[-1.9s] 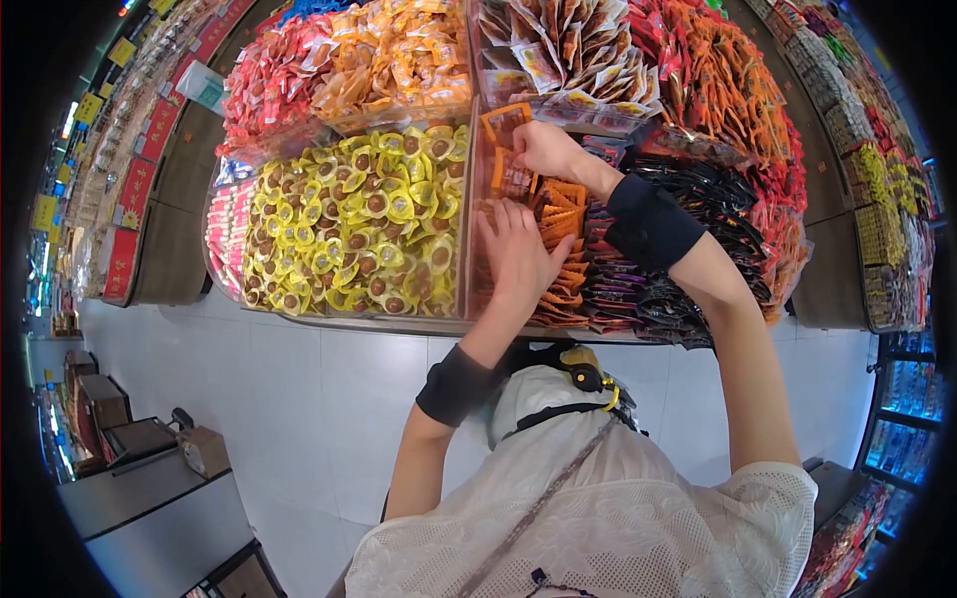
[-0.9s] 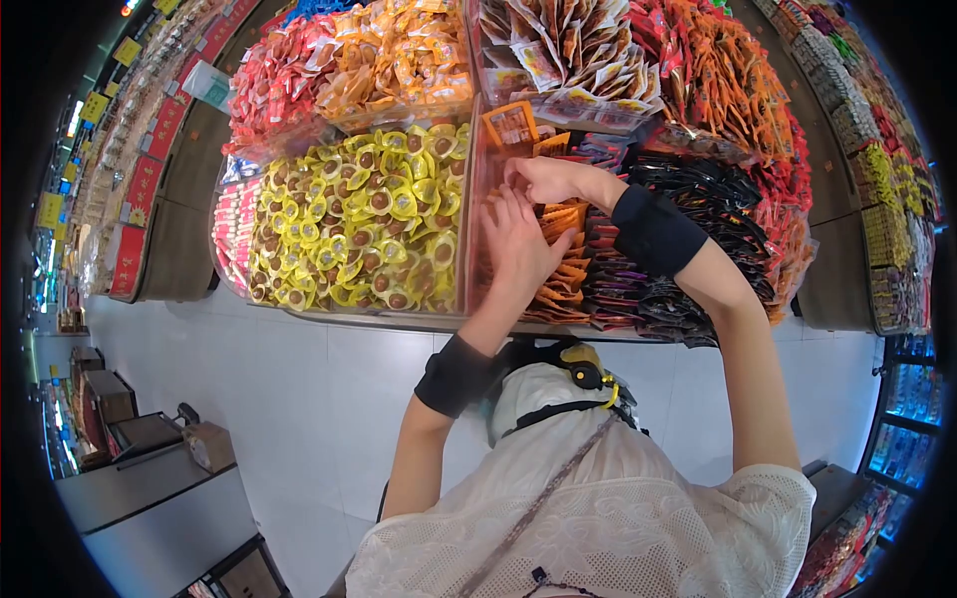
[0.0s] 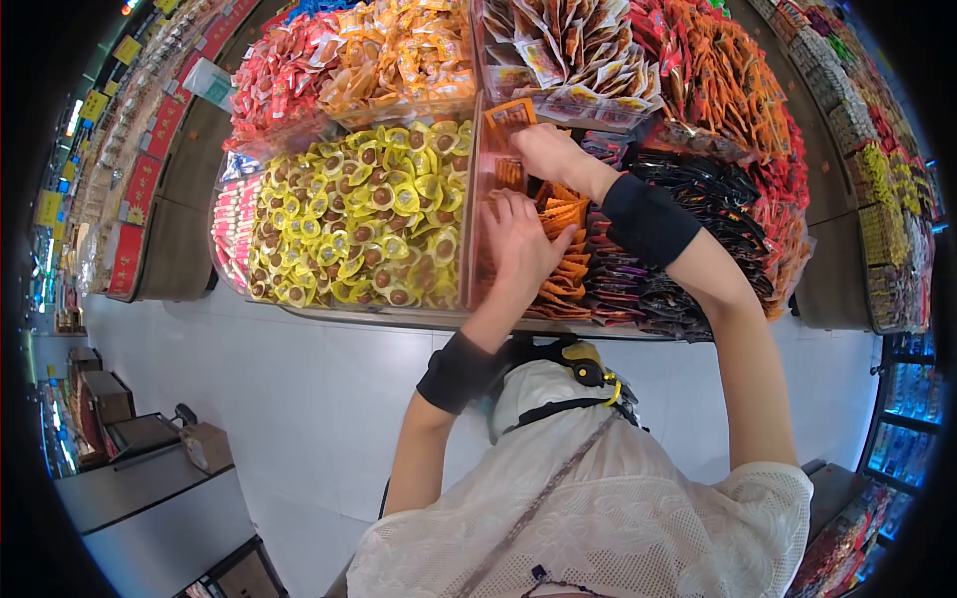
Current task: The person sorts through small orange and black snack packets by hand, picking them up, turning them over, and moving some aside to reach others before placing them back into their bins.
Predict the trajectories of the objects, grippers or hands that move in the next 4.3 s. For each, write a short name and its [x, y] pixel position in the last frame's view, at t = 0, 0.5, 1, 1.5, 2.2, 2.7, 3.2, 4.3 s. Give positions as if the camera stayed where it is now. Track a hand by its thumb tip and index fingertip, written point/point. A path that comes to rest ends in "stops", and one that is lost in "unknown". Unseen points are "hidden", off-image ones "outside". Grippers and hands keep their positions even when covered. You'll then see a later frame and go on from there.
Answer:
orange snack packet: [510, 118] [536, 135] [565, 155] [567, 180] [611, 165] [615, 193] [617, 196] [571, 183]
right hand: [526, 155]/[522, 147] [514, 126]/[511, 113] [582, 136]/[588, 126] [576, 166]/[578, 156] [615, 193]/[602, 159] [629, 183]/[622, 172] [631, 189]/[629, 176] [588, 186]/[581, 173]

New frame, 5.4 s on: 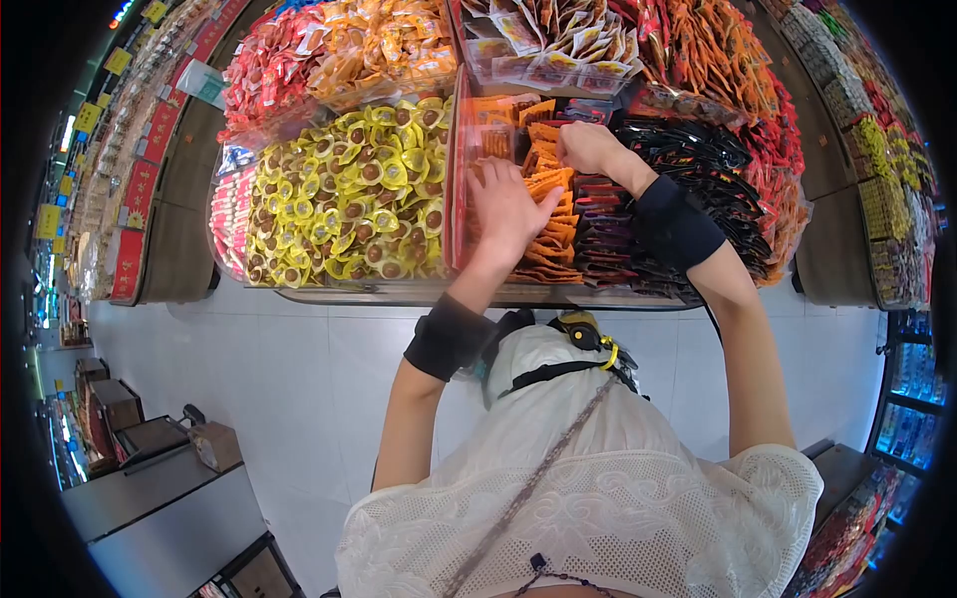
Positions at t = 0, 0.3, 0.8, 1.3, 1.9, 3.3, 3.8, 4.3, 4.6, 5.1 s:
black snack packet with yellow label: hidden hidden hidden hidden [557, 91] [662, 215] [697, 182] [776, 198] [756, 212] [755, 218]
right hand: [568, 159]/[565, 154] [555, 141]/[555, 137] [542, 117]/[534, 114] [528, 128]/[526, 122] [580, 70]/[582, 68] [682, 178]/[671, 174] [734, 191]/[736, 180] [788, 204]/[808, 183] [776, 214]/[800, 182] [765, 212]/[767, 197]

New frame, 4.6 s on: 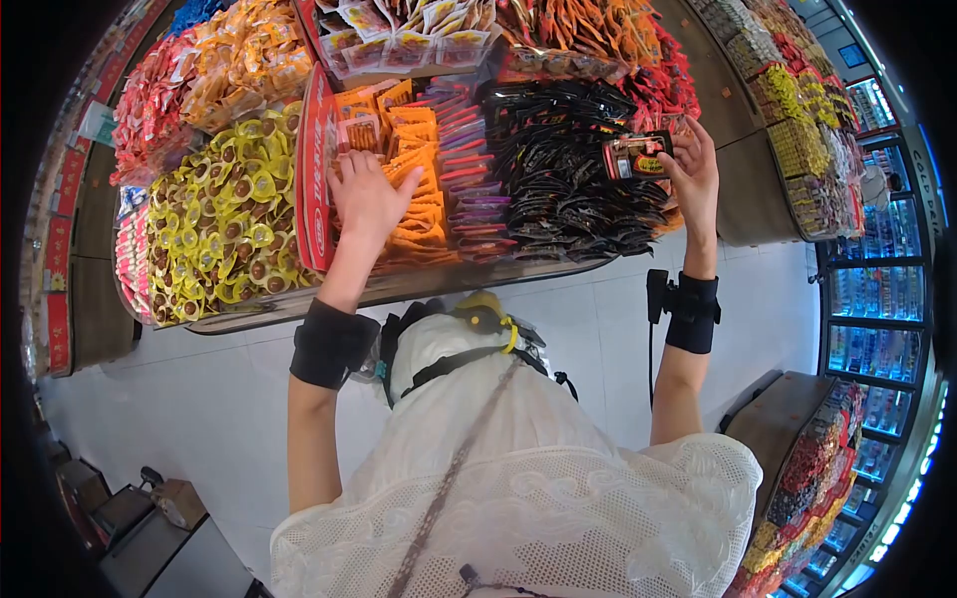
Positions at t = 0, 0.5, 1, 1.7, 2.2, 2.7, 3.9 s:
black snack packet with yellow label: [639, 155] [642, 164] [645, 123] [649, 132] [643, 134] [635, 128] hidden
right hand: [661, 153]/[686, 117] [652, 156]/[653, 141] [648, 122]/[647, 110] [656, 134]/[650, 126] [650, 138]/[645, 127] [644, 126]/[643, 115] [631, 145]/[627, 133]

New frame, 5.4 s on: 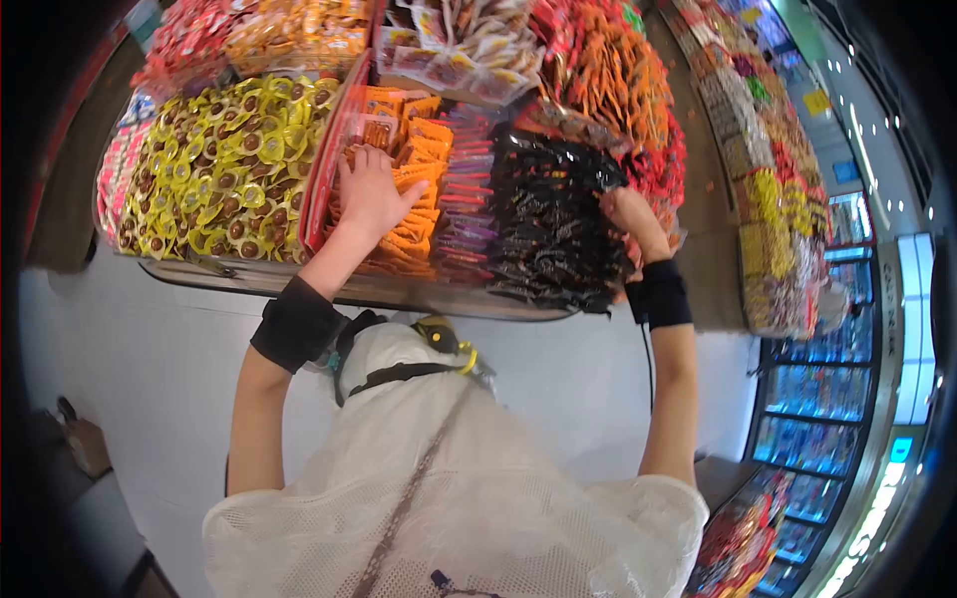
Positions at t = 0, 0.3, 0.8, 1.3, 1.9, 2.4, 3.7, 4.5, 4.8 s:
orange snack packet: hidden hidden hidden [409, 108] [403, 83] [400, 106] [400, 111] [375, 138] [377, 138]
right hand: [610, 206]/[605, 207] [532, 148]/[534, 141] [413, 126]/[415, 120] [420, 103]/[417, 96] [438, 71]/[443, 67] [431, 78]/[433, 82] [429, 82]/[432, 84] [378, 131]/[381, 125] [376, 130]/[378, 130]

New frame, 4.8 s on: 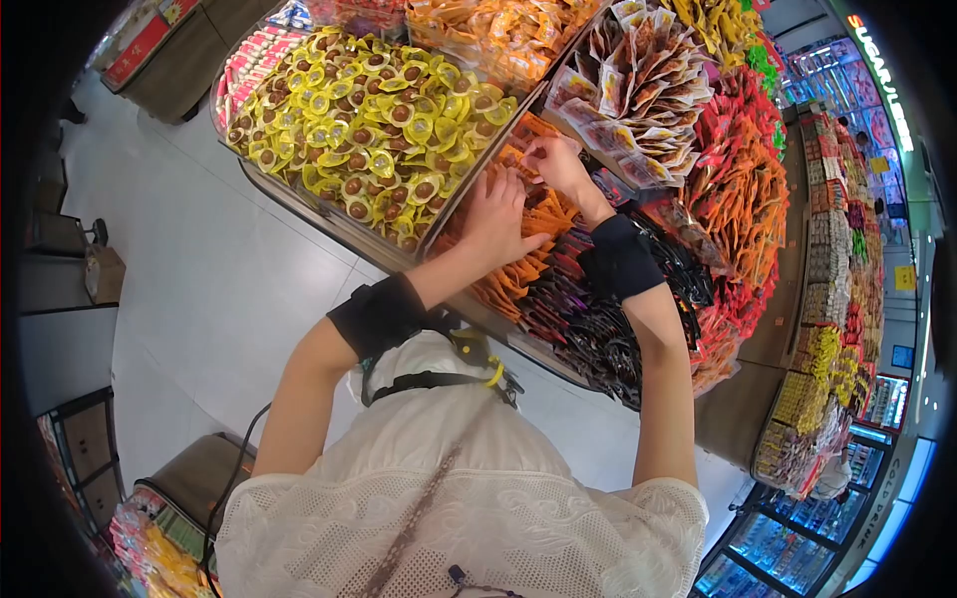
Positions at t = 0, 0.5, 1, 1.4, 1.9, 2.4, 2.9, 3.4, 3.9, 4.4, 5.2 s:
orange snack packet: hidden hidden hidden hidden [551, 134] [639, 179] [642, 202] [574, 251] stops
orange snack packet: hidden hidden hidden hidden [571, 128] [676, 204] [635, 223] [595, 242] [633, 221] [626, 225] [596, 243]
left hand: [542, 235]/[517, 182] [544, 224]/[519, 164] [543, 222]/[515, 174] [543, 222]/[514, 175] [548, 221]/[515, 176] [557, 199]/[531, 160] [545, 206]/[525, 170] stops
right hand: [523, 161]/[524, 160] [526, 182]/[518, 177] [546, 149]/[547, 145] [536, 152]/[549, 148] [581, 136]/[590, 137] [676, 207]/[673, 215] [656, 240]/[663, 245] [583, 293]/[584, 290] [666, 238]/[664, 244] [668, 238]/[665, 246] [594, 237]/[588, 206]

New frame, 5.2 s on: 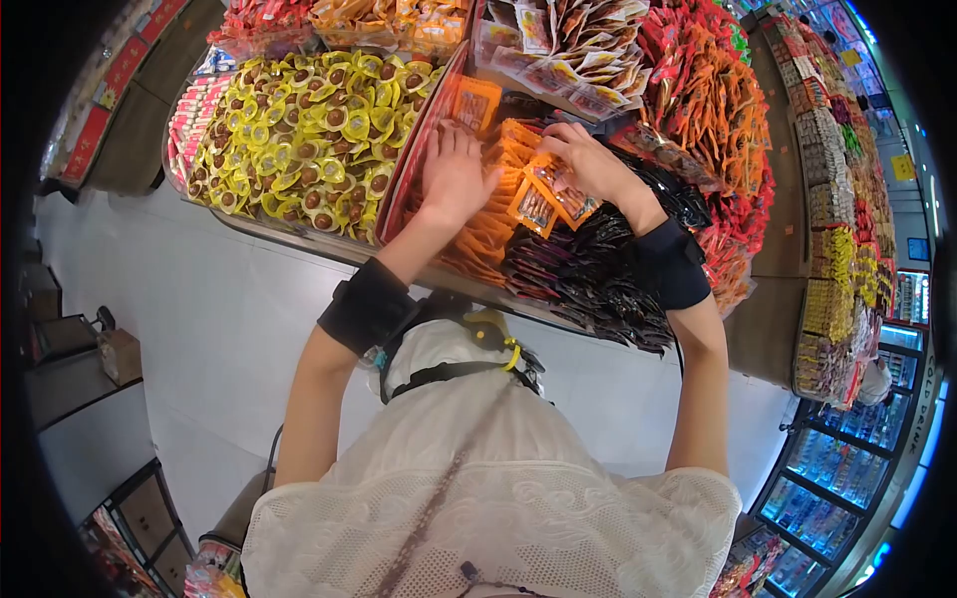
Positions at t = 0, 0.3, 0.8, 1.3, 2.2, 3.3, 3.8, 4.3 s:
orange snack packet: [562, 187] [569, 105] [466, 118] hidden hidden hidden hidden hidden
stack of orange snack packets: [473, 103] [473, 103] [473, 103] [473, 103] [464, 107] [641, 187] [667, 236] [620, 239]
left hand: [497, 167]/[466, 137] [498, 170]/[469, 137] [500, 167]/[477, 125] [509, 159]/[477, 111] [507, 160]/[480, 125] [506, 113]/[492, 107] [512, 124]/[502, 117] [494, 101]/[484, 105]
right hand: [560, 181]/[543, 151] [582, 83]/[590, 88] [473, 116]/[471, 111] [483, 127]/[470, 127] [479, 106]/[479, 104] [660, 206]/[666, 194] [685, 256]/[690, 244] [647, 245]/[643, 240]

